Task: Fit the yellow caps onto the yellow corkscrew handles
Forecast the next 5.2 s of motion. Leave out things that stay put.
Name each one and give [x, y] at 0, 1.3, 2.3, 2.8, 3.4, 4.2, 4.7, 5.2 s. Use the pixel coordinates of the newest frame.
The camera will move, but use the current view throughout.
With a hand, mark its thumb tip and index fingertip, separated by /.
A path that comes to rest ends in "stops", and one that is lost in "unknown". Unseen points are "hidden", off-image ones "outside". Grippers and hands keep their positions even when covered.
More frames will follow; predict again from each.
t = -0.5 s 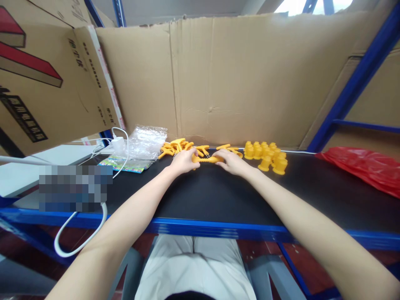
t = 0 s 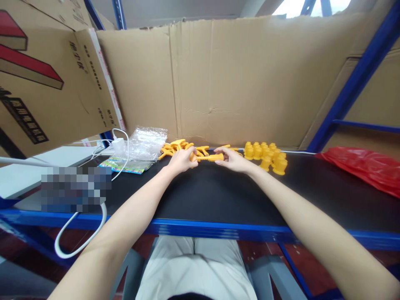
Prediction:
yellow corkscrew handle: [198, 158] [198, 156] [198, 155] [200, 153] [226, 150] [223, 153] stops
yellow plastic cap: [216, 157] [215, 156] [215, 155] [217, 150] [231, 151] [229, 156] stops
yellow plastic cap: [265, 164] [265, 164] [265, 164] [265, 164] [265, 164] [265, 164] [265, 164] [241, 165]
left hand: [195, 161]/[195, 155] [196, 160]/[195, 153] [197, 160]/[196, 153] [201, 159]/[199, 149] [196, 165]/[196, 160] [193, 159]/[196, 159] [190, 164]/[197, 165] [195, 164]/[198, 162]
right hand: [216, 162]/[213, 153] [219, 149]/[219, 157] [218, 150]/[219, 159] [222, 146]/[220, 151] [227, 154]/[230, 148] [227, 155]/[230, 149] [262, 153]/[261, 152] [239, 168]/[240, 164]

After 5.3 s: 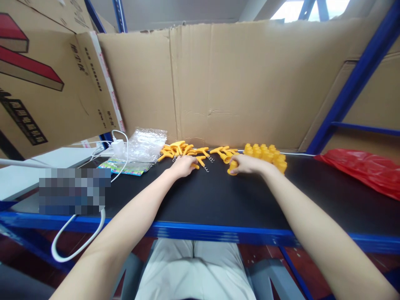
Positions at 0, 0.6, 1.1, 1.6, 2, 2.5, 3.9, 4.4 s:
yellow corkscrew handle: [194, 167] [193, 174] [195, 175] [196, 170] [199, 164] [199, 162] [199, 159] [199, 158]
yellow plastic cap: [233, 167] [223, 164] [220, 169] [220, 168] [219, 162] [216, 161] [214, 160] [215, 158]
left hand: [195, 167]/[197, 164] [190, 164]/[190, 163] [189, 177]/[191, 171] [192, 173]/[190, 170] [196, 166]/[195, 164] [196, 166]/[196, 162] [202, 162]/[196, 158] [201, 161]/[195, 157]
right hand: [233, 173]/[232, 169] [224, 171]/[225, 165] [223, 174]/[218, 169] [221, 172]/[217, 167] [219, 167]/[215, 160] [215, 165]/[210, 159] [218, 158]/[221, 161] [218, 160]/[218, 157]

